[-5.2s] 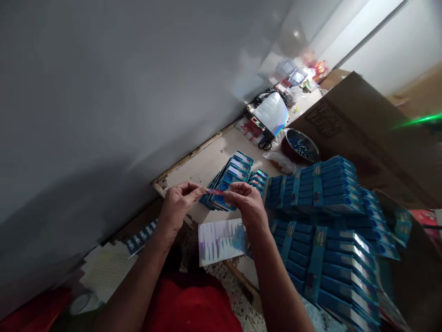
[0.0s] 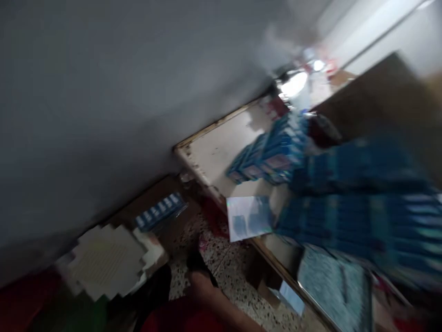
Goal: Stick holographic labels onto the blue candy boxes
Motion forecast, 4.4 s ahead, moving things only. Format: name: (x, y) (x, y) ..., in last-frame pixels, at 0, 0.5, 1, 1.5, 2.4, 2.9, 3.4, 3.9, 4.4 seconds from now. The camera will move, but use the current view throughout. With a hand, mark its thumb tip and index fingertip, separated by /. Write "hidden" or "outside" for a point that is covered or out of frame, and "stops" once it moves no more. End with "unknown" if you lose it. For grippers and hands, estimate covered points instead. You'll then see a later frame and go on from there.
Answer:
holographic label sheet: (249, 218) (249, 218) (247, 224) (241, 222) (255, 209) (250, 212) stops
holographic label: hidden hidden hidden hidden (302, 215) (314, 203) (297, 140) (286, 143) (301, 138)
holographic label: hidden hidden hidden hidden hidden hidden (307, 158) (295, 159) (314, 151)
right hand: (188, 284)/(185, 279) (270, 256)/(265, 241) (261, 232)/(264, 222) (263, 207)/(260, 197) (310, 209)/(305, 214) (339, 201)/(325, 207) (313, 140)/(306, 148) (298, 143)/(294, 151) (319, 131)/(321, 146)

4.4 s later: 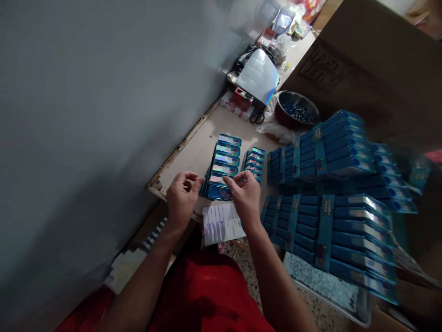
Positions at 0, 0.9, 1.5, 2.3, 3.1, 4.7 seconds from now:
six-pack of blue candy boxes: (224, 166) (224, 166) (224, 166) (224, 166) (229, 169) (266, 161)
holographic label: (217, 180) (263, 170) stops
holographic label: (225, 194) (211, 207) (218, 204) (215, 193) hidden (262, 178)
left hand: (203, 178)/(198, 176) (189, 196)/(214, 192) (211, 200)/(209, 204) (211, 186)/(209, 192) (229, 168)/(221, 161) (234, 203)/(236, 203)
right hand: (226, 174)/(236, 183) (231, 201)/(237, 191) (225, 203)/(236, 196) (225, 191)/(233, 186) (247, 176)/(245, 164) (245, 217)/(242, 211)

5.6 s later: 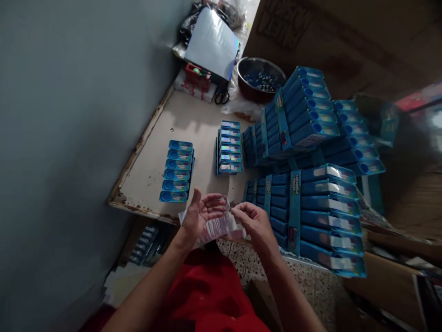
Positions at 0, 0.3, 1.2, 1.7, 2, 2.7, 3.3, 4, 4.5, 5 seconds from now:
holographic label: (229, 205) (206, 187) (176, 145) stops
holographic label: (235, 234) (218, 213) (187, 157) (189, 155) (175, 152) (167, 155) (170, 154) (176, 155) stops
left hand: (203, 188)/(221, 197) (200, 177)/(194, 181) (163, 139)/(157, 137) (167, 150)/(157, 148) (164, 147)/(176, 155) (163, 151)/(160, 156) (165, 149)/(164, 155) (177, 217)/(174, 218) (188, 233)/(184, 234) (184, 233)/(180, 226)
right hand: (231, 208)/(235, 215) (208, 188)/(217, 197) (181, 144)/(185, 151) (180, 140)/(192, 147) (165, 132)/(183, 141) (175, 153)/(185, 149) (179, 153)/(185, 147) (211, 187)/(215, 188) (230, 217)/(230, 215) (225, 226)/(222, 218)

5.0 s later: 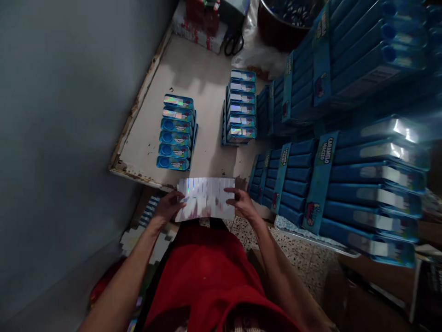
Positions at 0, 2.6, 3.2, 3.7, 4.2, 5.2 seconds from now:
holographic label sheet: (206, 198) (200, 198) (199, 203) (204, 199) (206, 205) (225, 207)
right hand: (229, 200)/(226, 192) (217, 184)/(217, 187) (217, 186)/(220, 191) (221, 187)/(223, 190) (224, 188)/(224, 197) (226, 189)/(227, 197)

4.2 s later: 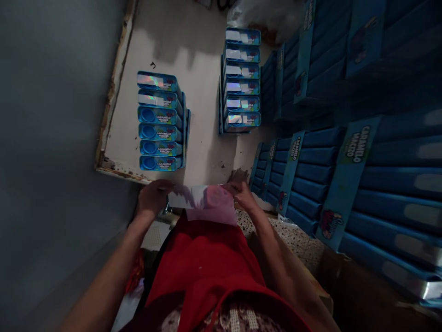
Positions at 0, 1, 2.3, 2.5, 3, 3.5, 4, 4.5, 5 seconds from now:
holographic label sheet: (205, 203) (225, 206) (216, 195) (220, 193) (219, 196) (216, 194) (207, 198) stops
holographic label: hidden hidden hidden hidden hidden (190, 192) (173, 205) (146, 184) (126, 135)
holographic label: hidden hidden hidden hidden hidden hidden (184, 216) (166, 214) (153, 162)
right hand: (223, 184)/(225, 193) (226, 186)/(227, 193) (221, 171)/(219, 166) (190, 184)/(186, 179) (192, 192)/(185, 187) (193, 198)/(194, 201) (175, 202)/(185, 205) (151, 187)/(168, 191) (135, 131)/(153, 138)

